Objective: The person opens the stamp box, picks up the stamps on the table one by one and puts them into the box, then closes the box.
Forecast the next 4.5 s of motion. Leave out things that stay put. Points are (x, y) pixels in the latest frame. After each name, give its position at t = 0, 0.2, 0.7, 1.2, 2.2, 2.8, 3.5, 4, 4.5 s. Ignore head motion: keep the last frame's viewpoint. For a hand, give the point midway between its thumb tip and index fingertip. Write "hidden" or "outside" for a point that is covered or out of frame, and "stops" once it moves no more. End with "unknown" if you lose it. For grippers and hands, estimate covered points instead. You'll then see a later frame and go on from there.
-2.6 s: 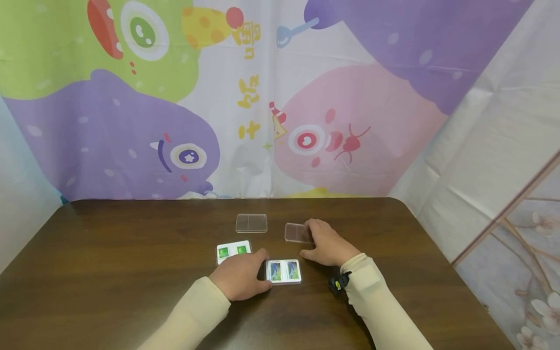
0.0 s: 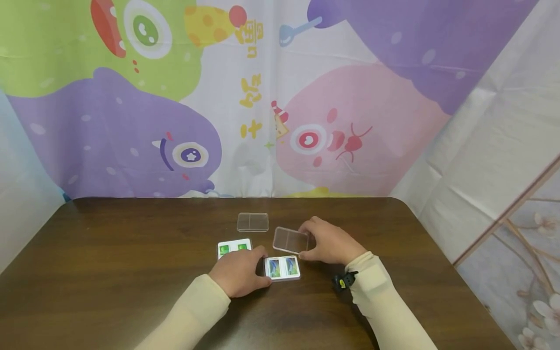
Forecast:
blue picture stamp: (275, 268) (275, 268) (275, 268) (275, 268) (276, 269) (276, 269) (276, 269) (276, 269) (283, 260)
white stamp box with blue stamps: (283, 268) (283, 268) (282, 268) (282, 267) (283, 269) (283, 269) (284, 269) (284, 269) (291, 260)
clear plastic lid: (291, 241) (287, 251) (282, 265) (282, 266) (283, 267) (283, 267) (283, 267) (284, 267) (291, 260)
right hand: (296, 243) (292, 251) (291, 261) (288, 263) (289, 266) (288, 263) (287, 265) (287, 267) (293, 259)

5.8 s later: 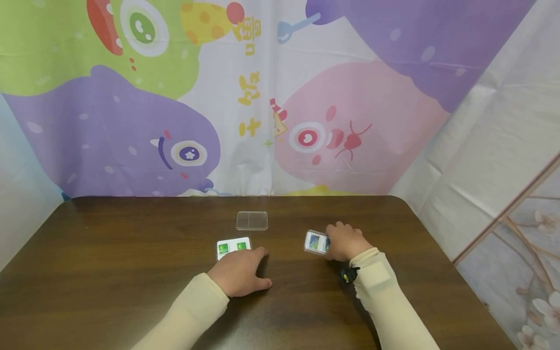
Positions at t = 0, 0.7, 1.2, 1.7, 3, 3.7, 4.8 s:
white stamp box with green stamps: (234, 247) (234, 247) (234, 247) (234, 247) (234, 248) (243, 252) (254, 262)
left hand: (267, 263) (266, 264) (267, 264) (266, 264) (224, 245) (231, 253) (243, 262)
right hand: (322, 244) (327, 243) (323, 243) (314, 232) (289, 251) (290, 250) (268, 229)

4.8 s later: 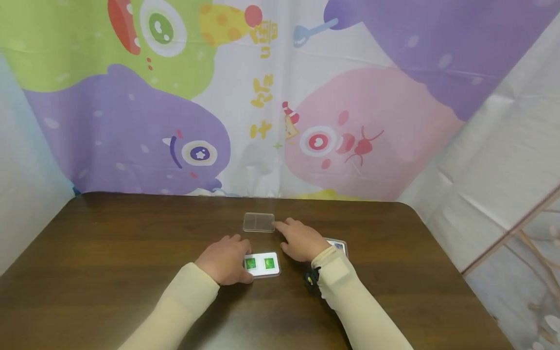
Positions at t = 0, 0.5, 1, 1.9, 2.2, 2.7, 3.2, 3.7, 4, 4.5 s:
clear plastic lid: (259, 223) (261, 225) (280, 234) (286, 239) (286, 239) (286, 240) (288, 241) (288, 243) (289, 242) (289, 234)
right hand: (275, 231) (275, 237) (290, 246) (290, 236) (291, 237) (291, 238) (290, 239) (291, 241) (292, 237) (291, 236)

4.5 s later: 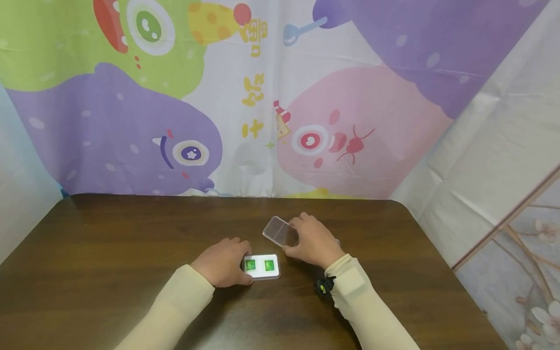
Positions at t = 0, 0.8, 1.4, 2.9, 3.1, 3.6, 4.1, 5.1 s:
clear plastic lid: (282, 233) (273, 247) (265, 258) (263, 263) stops
right hand: (284, 235) (275, 248) (270, 258) (267, 261) stops

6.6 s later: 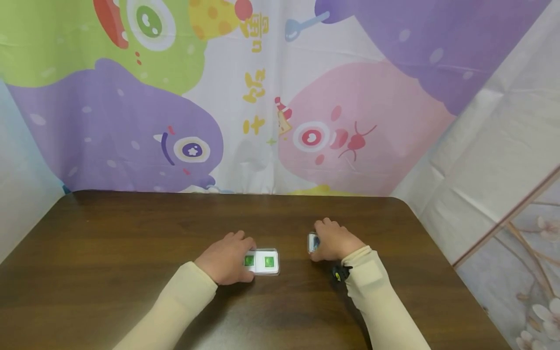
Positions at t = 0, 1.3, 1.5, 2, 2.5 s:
blue picture stamp: (316, 243) (295, 252) (289, 253) (287, 253) hidden
white stamp box with blue stamps: (318, 244) (298, 252) (293, 253) (292, 253) hidden
white stamp box with green stamps: (261, 262) (252, 258) (247, 258) (247, 257) hidden
clear plastic lid: (318, 243) (298, 251) (293, 252) (292, 252) hidden
clear plastic lid: (261, 261) (252, 257) (247, 257) (247, 257) hidden
left hand: (251, 260) (245, 257) stops
right hand: (309, 240) (287, 250) (281, 251) (279, 249) unknown

